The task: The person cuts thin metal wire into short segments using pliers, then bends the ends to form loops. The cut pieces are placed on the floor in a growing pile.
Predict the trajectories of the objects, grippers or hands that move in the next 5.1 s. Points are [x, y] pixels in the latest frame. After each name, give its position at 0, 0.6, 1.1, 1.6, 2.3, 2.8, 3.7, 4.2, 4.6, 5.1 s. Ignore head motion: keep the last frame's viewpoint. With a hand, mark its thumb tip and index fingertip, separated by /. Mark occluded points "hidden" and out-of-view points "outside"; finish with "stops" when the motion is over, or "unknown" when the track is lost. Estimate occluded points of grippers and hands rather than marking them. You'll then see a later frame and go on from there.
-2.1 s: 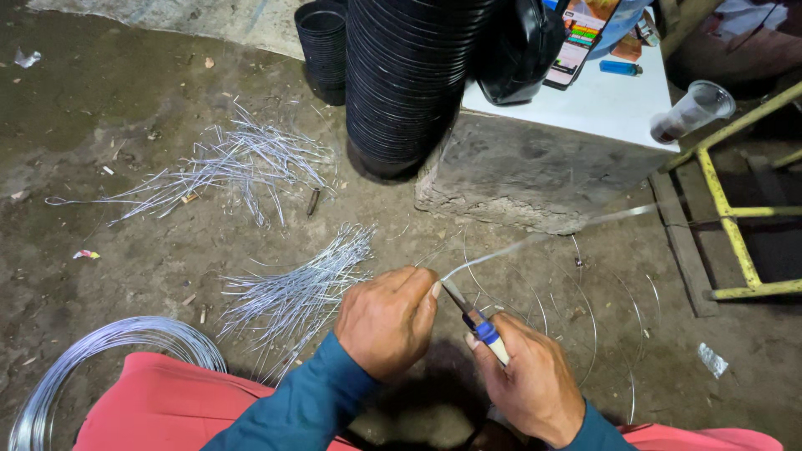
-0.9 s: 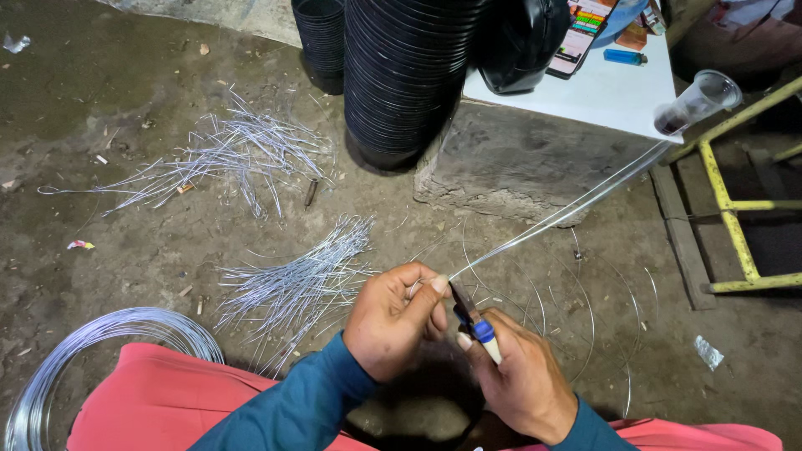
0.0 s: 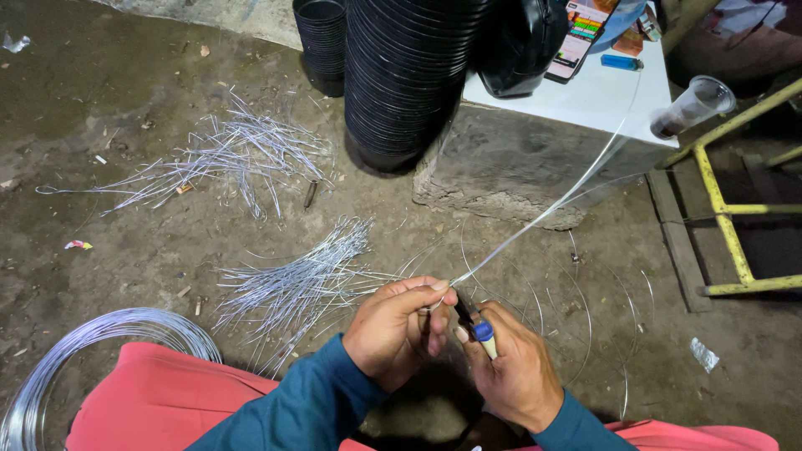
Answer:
blue and cream handled pliers: [476, 326] [480, 321] [476, 322] [474, 320] [475, 320] [475, 314] [490, 303] [482, 303] [484, 294] [470, 312]
twisted wire strands with loop: [486, 259] [488, 251] [479, 243] [479, 242] [481, 248] [477, 243] [466, 245] [431, 240] [409, 232] [324, 194]
left hand: [438, 289]/[447, 301] [442, 299]/[442, 274] [439, 290]/[439, 280] [439, 286]/[447, 282] [437, 283]/[448, 291] [434, 281]/[446, 285] [452, 296]/[461, 296] [445, 289]/[455, 289] [425, 261]/[439, 252] [306, 179]/[325, 161]
right hand: [463, 335]/[471, 329] [467, 331]/[482, 329] [464, 331]/[481, 335] [461, 331]/[472, 322] [464, 334]/[470, 321] [465, 329]/[474, 329] [464, 324]/[469, 314] [463, 330]/[464, 324] [467, 318]/[467, 320] [465, 330]/[459, 333]

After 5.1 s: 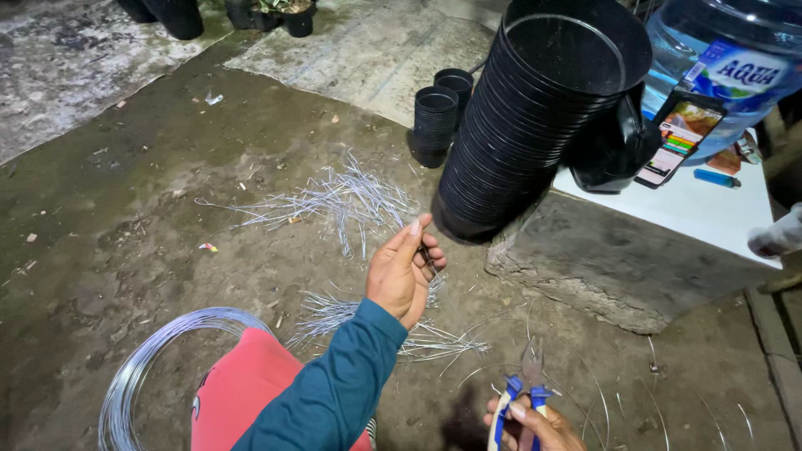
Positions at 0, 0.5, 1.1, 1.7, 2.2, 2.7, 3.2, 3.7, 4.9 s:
blue and cream handled pliers: [526, 391] [556, 361] [598, 356] [595, 356] [547, 387] [547, 383] [546, 385] [553, 400] hidden
twisted wire strands with loop: [422, 244] [502, 260] [573, 348] [566, 351] [550, 320] [551, 327] [544, 332] [515, 340] [484, 325]
left hand: [413, 230]/[429, 219] [474, 280]/[480, 277] [528, 364]/[534, 354] [533, 365]/[534, 356] [513, 337]/[511, 331] [516, 342]/[511, 337] [513, 346]/[512, 350] [498, 349]/[502, 342] [452, 359]/[462, 346]
right hand: [518, 409]/[512, 411] [534, 375]/[535, 378] [559, 361]/[557, 350] [556, 361]/[552, 358] [535, 396]/[542, 385] [534, 391]/[543, 393] [535, 395]/[550, 404] [550, 416]/[560, 418] outside

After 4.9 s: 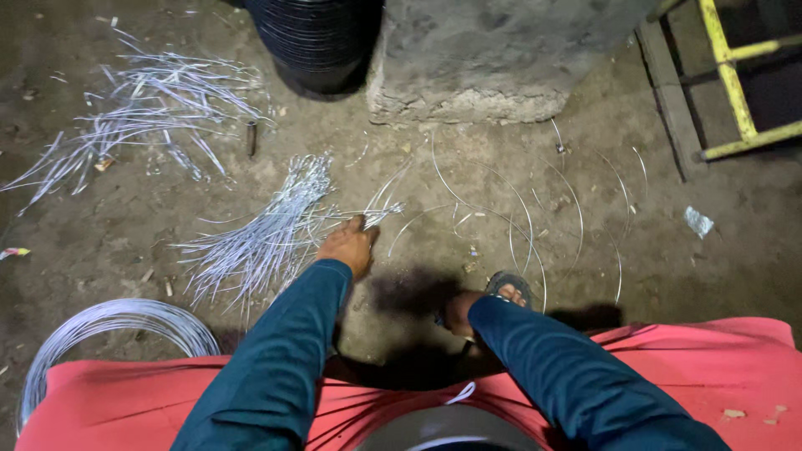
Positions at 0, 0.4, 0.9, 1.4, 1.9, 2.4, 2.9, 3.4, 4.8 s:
twisted wire strands with loop: [372, 215] [341, 249] stops
twisted wire strands with loop: [380, 194] [380, 194] [377, 205] [377, 181] [356, 165] [374, 174] [374, 182] [367, 177] [444, 250]
single curved wire strand: [449, 188] [449, 188] [443, 187] [451, 191] [464, 196] [497, 190] [472, 256] [415, 277] [452, 290]
left hand: [367, 253]/[375, 232] [385, 245]/[392, 217] [381, 223]/[386, 218] [378, 191]/[376, 182] [358, 170]/[352, 164] [362, 183]/[367, 173] [363, 204]/[371, 192] [355, 199]/[366, 192] [431, 290]/[435, 279]
right hand: [463, 325]/[463, 320] [453, 224]/[449, 211] [450, 208]/[448, 206] [452, 200]/[457, 200] [467, 201]/[472, 201] [506, 184]/[501, 184] [498, 242]/[493, 240] [447, 262]/[448, 261] [475, 235]/[470, 242]

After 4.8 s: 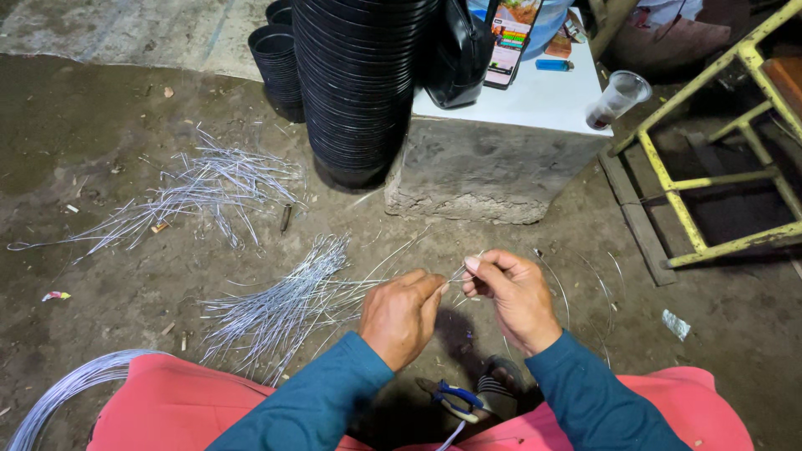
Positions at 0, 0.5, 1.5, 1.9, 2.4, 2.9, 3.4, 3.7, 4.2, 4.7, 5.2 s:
twisted wire strands with loop: [449, 279] [450, 279] [450, 282] [437, 287] [458, 309] [438, 283] [450, 304] [442, 298] [435, 284] [454, 316] [432, 291]
single curved wire strand: [461, 269] [460, 270] [457, 278] [439, 292] [458, 309] [438, 283] [450, 304] [442, 298] hidden hidden hidden
left hand: [442, 292]/[445, 285] [443, 291]/[444, 279] [438, 296]/[442, 288] [432, 289]/[430, 281] [447, 319]/[449, 309] [427, 288]/[426, 282] [436, 314]/[441, 302] [432, 306]/[435, 295] [429, 296]/[429, 285] [441, 326]/[445, 315] [426, 298]/[428, 286]
right hand: [474, 263]/[470, 269] [478, 262]/[470, 270] [472, 277]/[468, 275] [451, 310]/[449, 298] [464, 294]/[461, 294] [453, 299]/[450, 292] [460, 294]/[459, 292] [453, 301]/[448, 304] [449, 295]/[446, 289] [459, 307]/[454, 311] [443, 299]/[440, 303]

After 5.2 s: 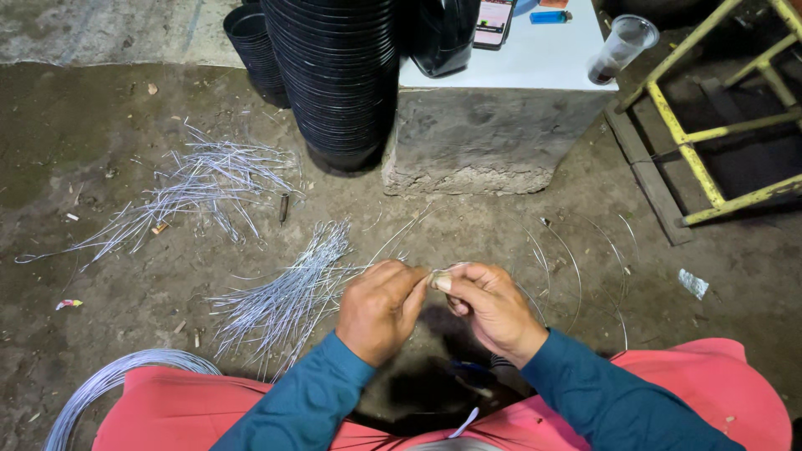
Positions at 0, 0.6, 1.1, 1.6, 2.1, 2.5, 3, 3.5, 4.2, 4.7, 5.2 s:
twisted wire strands with loop: [432, 274] [438, 269] [436, 280] [446, 292] [448, 297] [444, 292] [449, 303] [449, 310] [442, 295] [441, 303] [452, 318]
left hand: [425, 283]/[425, 271] [428, 281]/[427, 268] [430, 292]/[430, 281] [434, 302]/[434, 289] [430, 316]/[437, 297] [427, 308]/[432, 291] [426, 327]/[432, 307] [428, 329]/[433, 314] [431, 308]/[428, 299] [435, 314]/[429, 306] [442, 327]/[438, 316]
right hand: [446, 281]/[443, 285] [449, 285]/[453, 277] [447, 287]/[454, 279] [452, 286]/[453, 299] [463, 284]/[459, 293] [456, 303]/[454, 283] [459, 314]/[459, 294] [460, 317]/[460, 317] [462, 311]/[455, 285] [457, 312]/[454, 300] [455, 309]/[465, 323]

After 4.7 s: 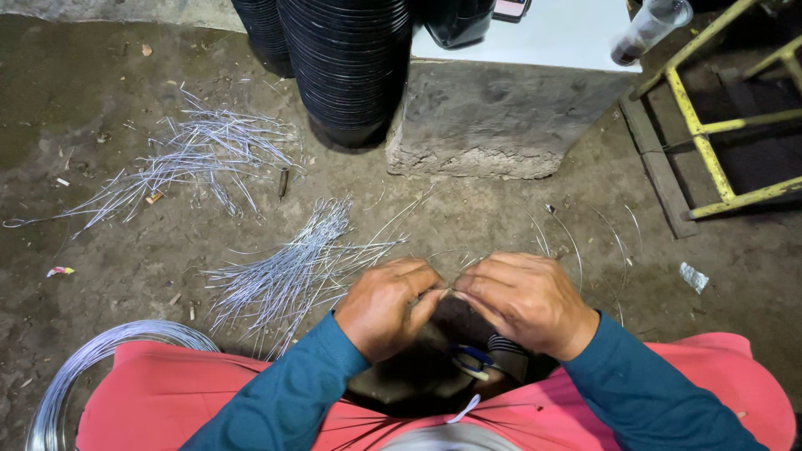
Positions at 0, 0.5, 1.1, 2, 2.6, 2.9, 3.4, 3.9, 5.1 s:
blue and cream handled pliers: [467, 360] [467, 360] [467, 360] [467, 360] [467, 360] [467, 360] [450, 356] [446, 320] [523, 233]
twisted wire strands with loop: [449, 289] [458, 305] [455, 295] [450, 286] [442, 250] [421, 270] [405, 265] [406, 254] [462, 250]
left hand: [441, 300]/[435, 292] [448, 314]/[444, 303] [436, 312]/[439, 299] [440, 294]/[435, 288] [447, 283]/[445, 270] [425, 271]/[433, 276] [410, 270]/[422, 269] [413, 262]/[423, 264] [438, 280]/[440, 274]
right hand: [465, 300]/[462, 287] [461, 296]/[470, 311] [464, 292]/[469, 302] [458, 289]/[463, 283] [458, 257]/[454, 264] [443, 276]/[433, 276] [458, 374]/[459, 346] [455, 333]/[457, 323] [489, 242]/[488, 225]

